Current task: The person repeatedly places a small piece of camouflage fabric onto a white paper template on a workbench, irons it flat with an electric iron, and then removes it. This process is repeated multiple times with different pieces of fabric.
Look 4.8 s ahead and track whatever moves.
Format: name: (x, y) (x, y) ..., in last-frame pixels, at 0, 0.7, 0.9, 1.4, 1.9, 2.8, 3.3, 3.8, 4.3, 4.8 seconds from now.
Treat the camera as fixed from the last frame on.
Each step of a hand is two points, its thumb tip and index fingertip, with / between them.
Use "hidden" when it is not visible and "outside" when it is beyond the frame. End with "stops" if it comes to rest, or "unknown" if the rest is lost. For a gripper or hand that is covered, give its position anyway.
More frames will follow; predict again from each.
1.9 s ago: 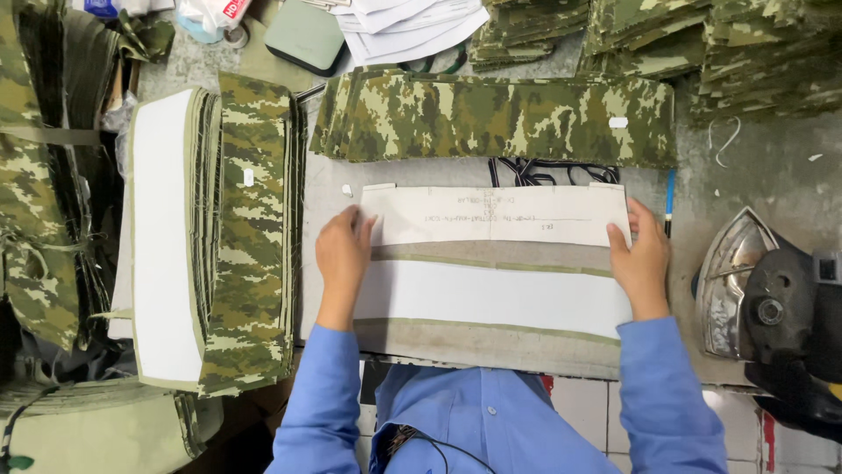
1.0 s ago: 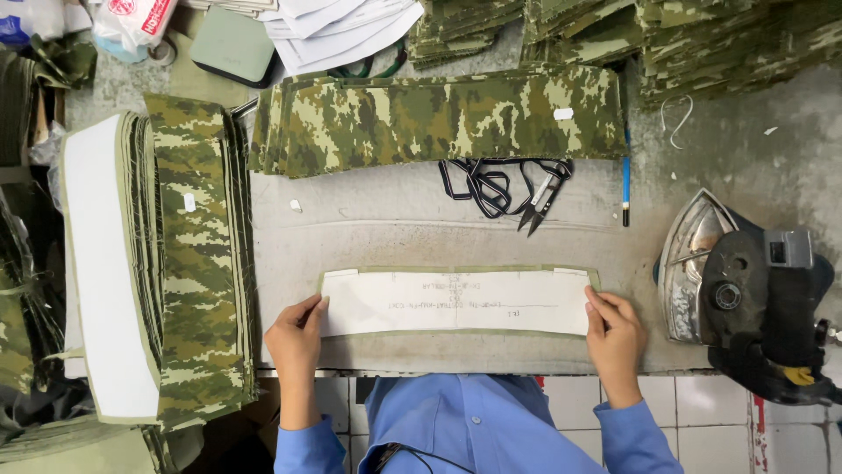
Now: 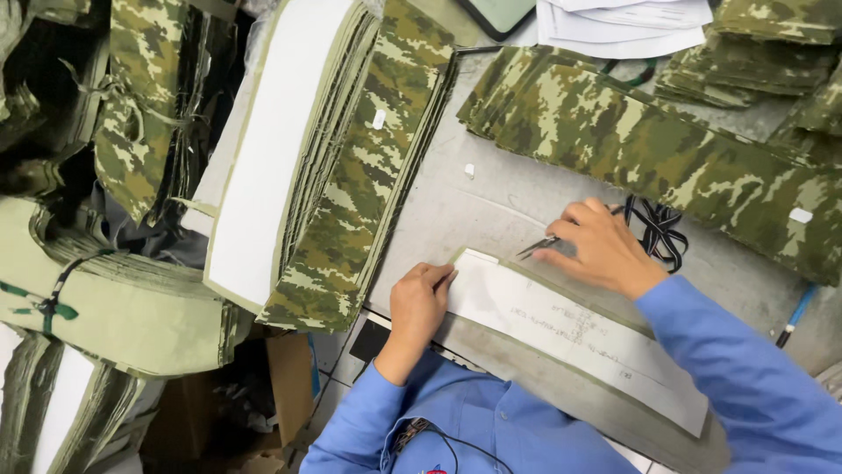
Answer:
white paper template: (574, 332) (574, 334) (577, 332) (571, 335) (546, 325) (536, 317) (526, 317) (504, 310) (481, 311) (561, 337)
black thread snips on a cord: (550, 241) (517, 233) (528, 238) (714, 329) (719, 332) (793, 317) stops
electric steam iron: outside outside outside outside outside (751, 447) (661, 362) (611, 325) (578, 310) (776, 469)
camouflage fabric piece with white lining: (583, 304) (577, 301) (581, 302) (621, 322) (576, 298) (566, 294) (552, 291) (503, 334) (491, 326) (599, 315)
left hand: (452, 274)/(452, 269) (448, 276)/(454, 268) (470, 283)/(479, 269) (602, 305)/(600, 303) (665, 333)/(664, 341) (645, 353)/(656, 345) (530, 297)/(543, 293) (506, 282)/(511, 272) (500, 293)/(505, 256) (486, 281)/(489, 263)
right hand: (540, 251)/(556, 237) (501, 254)/(520, 229) (520, 254)/(540, 229) (693, 344)/(713, 317) (688, 346)/(702, 319) (778, 445)/(805, 407) (649, 366)/(654, 316) (598, 337)/(599, 288) (551, 327)/(549, 277) outside

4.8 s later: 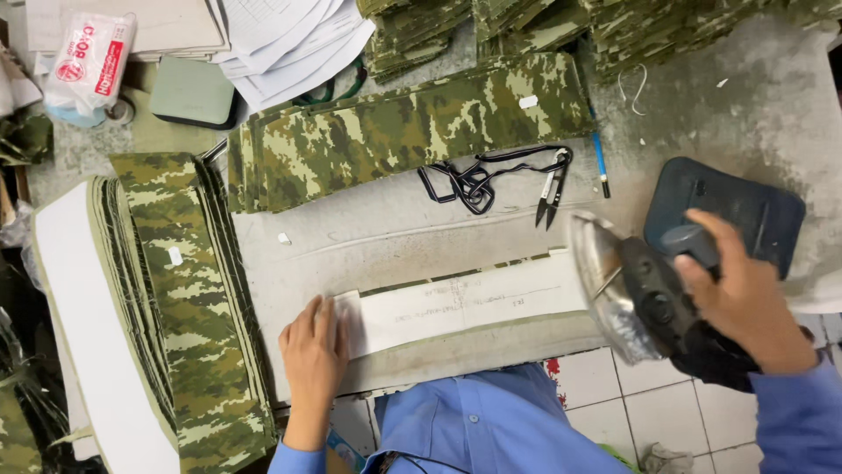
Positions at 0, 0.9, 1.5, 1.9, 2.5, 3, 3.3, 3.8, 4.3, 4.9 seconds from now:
white paper template: (463, 305) (460, 207) (449, 195) stops
electric steam iron: (654, 296) (703, 234) stops
camouflage fabric piece with white lining: (458, 275) (461, 300) (593, 235) (412, 128) stops
camouflage fabric piece with white lining: (92, 336) (92, 336) (92, 336) (92, 336) (102, 339) (61, 361) (392, 436) (432, 304) (497, 286) (492, 276)
left hand: (345, 319)/(335, 303) (323, 343)/(322, 361) (426, 272)/(434, 254) (320, 117)/(306, 113) (114, 405)/(92, 432) (84, 424)/(39, 446) outside/(390, 462) (334, 313)/(335, 292) (449, 290)/(449, 283) (483, 265)/(493, 252)
right hand: (673, 262)/(684, 217) (592, 212)/(619, 185) (697, 205)/(779, 180) (546, 106)/(549, 85) (503, 268)/(503, 267) (509, 267)/(502, 276) (470, 454)/(437, 368) (508, 268)/(521, 243) (523, 283)/(549, 242) (499, 243)/(493, 247)

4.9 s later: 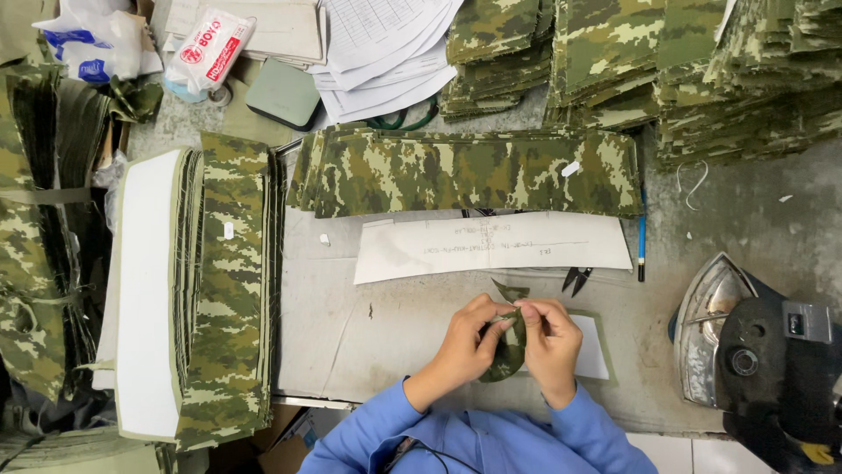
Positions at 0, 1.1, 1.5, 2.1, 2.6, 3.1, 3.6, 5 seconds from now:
white paper template: (491, 242) (491, 242) (491, 242) (483, 276) (465, 341) (469, 344) (458, 343) (448, 337)
black thread snips on a cord: (578, 276) (578, 276) (578, 276) (578, 276) (578, 276) (584, 265) (431, 269) (565, 287)
camouflage fabric piece with white lining: (510, 336) (494, 335) (469, 342) (471, 344) (466, 310) (469, 311) (453, 314) (447, 307)
left hand: (505, 322)/(517, 312) (435, 310)/(445, 301) (355, 320)/(346, 308) (344, 269)/(345, 266) (340, 334)/(332, 330) (340, 335)/(334, 330) (334, 333)/(334, 326) (497, 310)/(498, 304)
right hand: (525, 305)/(518, 307) (574, 330)/(588, 320) (595, 340)/(621, 323) (637, 294)/(639, 273) (603, 358)/(600, 342) (609, 287)/(584, 266) (432, 289)/(441, 264) (559, 306)/(568, 275)

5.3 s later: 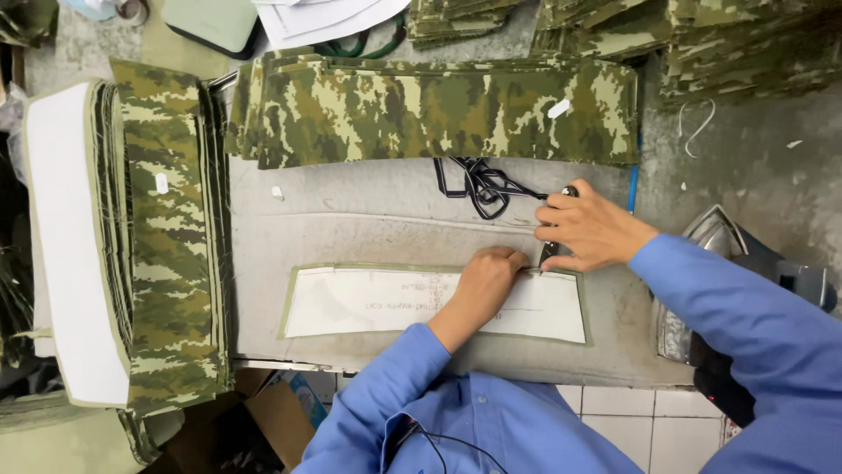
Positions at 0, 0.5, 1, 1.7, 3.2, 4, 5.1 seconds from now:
white paper template: (437, 298) (435, 298) (434, 295) (427, 291) (368, 311) (446, 295) (448, 224)
black thread snips on a cord: (550, 248) (557, 245) (554, 244) (574, 195) stops
electric steam iron: (717, 257) (717, 257) (717, 257) (633, 332) (415, 283) (740, 310) (735, 321)
camouflage fabric piece with white lining: (437, 267) (439, 267) (438, 267) (433, 267) (339, 340) (441, 274) (385, 302)
left hand: (518, 263)/(522, 267) (524, 268)/(527, 271) (524, 277)/(526, 277) (510, 291)/(525, 274) (320, 296)/(318, 270) (304, 304)/(299, 295) (341, 333)/(350, 291)
right hand: (540, 271)/(549, 236) (541, 270)/(551, 235) (543, 264)/(553, 226) (645, 334)/(667, 284) (365, 313)/(356, 266) (775, 288)/outside (397, 341)/(390, 316)

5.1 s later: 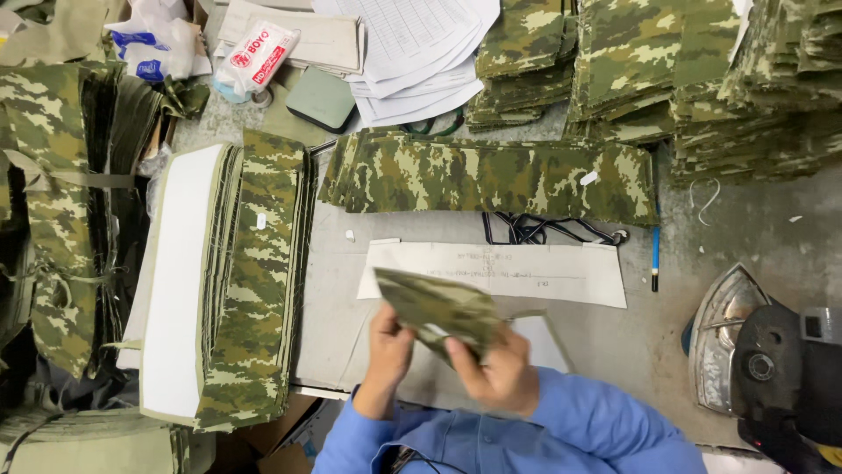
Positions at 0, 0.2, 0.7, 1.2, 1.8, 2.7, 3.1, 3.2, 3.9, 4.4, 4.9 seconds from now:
camouflage fabric piece with white lining: (447, 316) (653, 298) (489, 175) stops
camouflage fabric piece with white lining: (176, 282) (176, 282) (176, 282) (176, 282) (184, 279) outside (465, 347) (479, 359) (535, 342) (526, 333) (526, 342)
left hand: (410, 339)/(414, 310) (472, 318)/(486, 304) (433, 143)/(408, 136) (254, 329)/(217, 336) (170, 360)/(149, 372) outside (386, 323)/(387, 305) (400, 333)/(403, 305) (520, 325)/(529, 317) (520, 313)/(530, 308) (521, 317)/(529, 311)
right hand: (461, 342)/(455, 323) (689, 300)/(782, 300) (619, 189)/(621, 171) (572, 323)/(575, 311) (575, 316)/(578, 305) outside/(503, 471) (547, 342)/(562, 322) (487, 388)/(512, 340) (530, 323)/(535, 311) (535, 304)/(534, 301) (558, 307)/(557, 305)

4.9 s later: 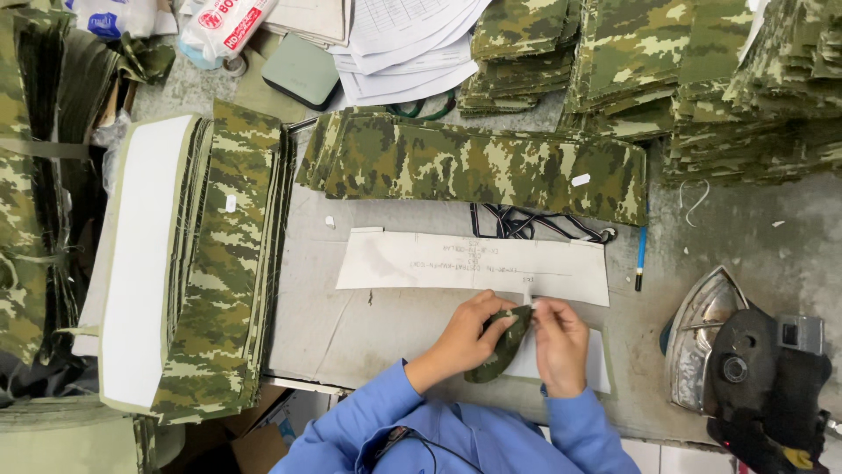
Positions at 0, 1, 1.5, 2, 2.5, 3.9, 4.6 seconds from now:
white paper template: (474, 263) (474, 263) (479, 267) (462, 335) (465, 333) (446, 335) (465, 336)
black thread snips on a cord: (603, 236) (603, 236) (603, 236) (603, 236) (603, 236) (347, 266) (554, 288)
camouflage fabric piece with white lining: (513, 342) (475, 337) (466, 334) (466, 302) (469, 301) (448, 304) (468, 304)
left hand: (509, 319)/(519, 312) (348, 322)/(351, 320) (354, 263)/(344, 254) (337, 314)/(330, 311) (336, 313)/(332, 310) (352, 317)/(363, 303) (441, 317)/(409, 297)
right hand: (547, 307)/(545, 305) (598, 352)/(628, 330) (603, 284)/(614, 259) (592, 358)/(594, 342) (591, 353)/(587, 342) (372, 284)/(381, 256) (553, 307)/(564, 280)

